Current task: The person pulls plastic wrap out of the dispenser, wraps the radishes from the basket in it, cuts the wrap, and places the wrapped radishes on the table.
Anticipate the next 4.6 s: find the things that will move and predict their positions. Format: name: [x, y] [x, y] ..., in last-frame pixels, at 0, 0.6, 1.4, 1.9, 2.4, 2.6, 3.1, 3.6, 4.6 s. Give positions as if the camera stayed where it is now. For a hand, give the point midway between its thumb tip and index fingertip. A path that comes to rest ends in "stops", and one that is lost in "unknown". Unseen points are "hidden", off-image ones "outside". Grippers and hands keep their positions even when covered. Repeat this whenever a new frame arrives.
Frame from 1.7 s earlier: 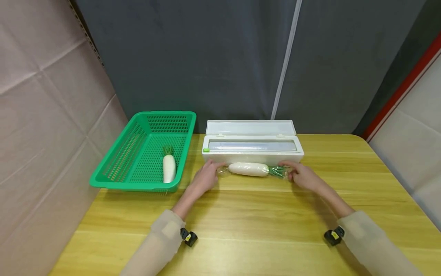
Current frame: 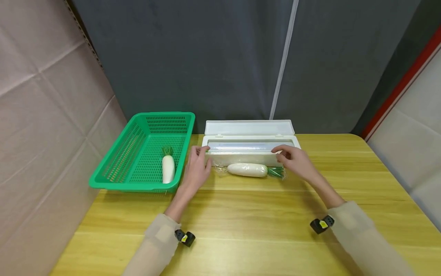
right hand: [275, 155] [258, 150] [230, 148] [213, 148] [204, 150] [204, 150] [204, 151] [207, 151] [209, 150]

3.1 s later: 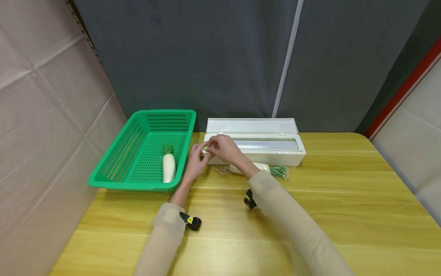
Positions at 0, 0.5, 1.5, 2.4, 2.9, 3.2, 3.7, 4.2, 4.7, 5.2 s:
small green slide cutter: [206, 149] [207, 148] [209, 148] [214, 148] [217, 148] [218, 148] [221, 149] [227, 148] [233, 149] [238, 149]
right hand: [206, 149] [208, 149] [210, 149] [216, 148] [218, 149] [220, 149] [222, 150] [228, 149] [234, 149] [240, 150]

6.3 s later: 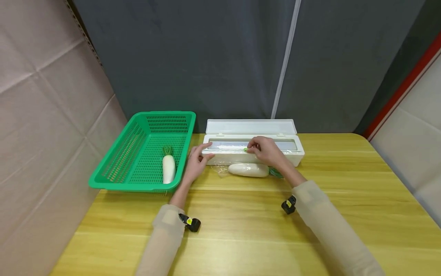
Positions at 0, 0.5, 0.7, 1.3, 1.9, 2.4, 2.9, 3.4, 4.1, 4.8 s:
small green slide cutter: [245, 150] [248, 150] [249, 150] [253, 149] [262, 150] [272, 150] [276, 149] [285, 150] [292, 150] [298, 150]
right hand: [248, 151] [250, 151] [251, 151] [255, 151] [265, 151] [276, 151] [280, 151] [288, 151] [297, 151] [303, 151]

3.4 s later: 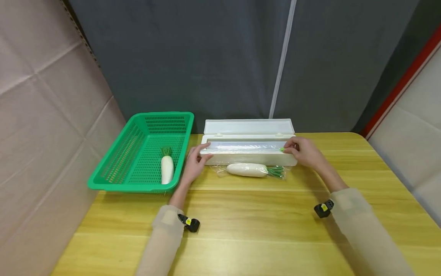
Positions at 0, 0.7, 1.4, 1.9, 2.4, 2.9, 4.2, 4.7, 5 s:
small green slide cutter: [283, 150] [290, 149] [296, 149] stops
left hand: [210, 149] [210, 149] [210, 149] [210, 149] [212, 149] [212, 152] [209, 159] [209, 160] [211, 163]
right hand: [286, 151] [295, 151] [301, 150] [301, 151] [300, 151] [298, 148] [291, 152] stops

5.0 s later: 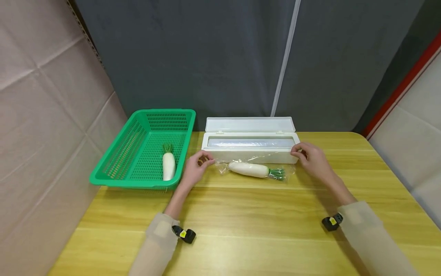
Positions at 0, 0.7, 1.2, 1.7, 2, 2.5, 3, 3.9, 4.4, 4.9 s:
left hand: [212, 161] [212, 167] [213, 172] [212, 172] [213, 173] [227, 167] [243, 165] [233, 171] [228, 173] [224, 173]
right hand: [293, 153] [292, 164] [288, 172] [288, 173] [285, 175] [276, 167] [254, 166] [266, 171] [276, 174] [278, 165]

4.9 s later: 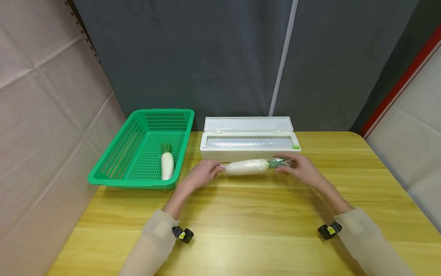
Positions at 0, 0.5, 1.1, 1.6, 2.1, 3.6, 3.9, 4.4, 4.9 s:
left hand: [222, 172] [222, 167] [222, 162] [222, 165] [218, 164] [219, 161] [220, 163] [227, 166] [244, 176]
right hand: [276, 164] [288, 152] [292, 154] [291, 157] [288, 155] [290, 158] [291, 157] [285, 149] [279, 148]

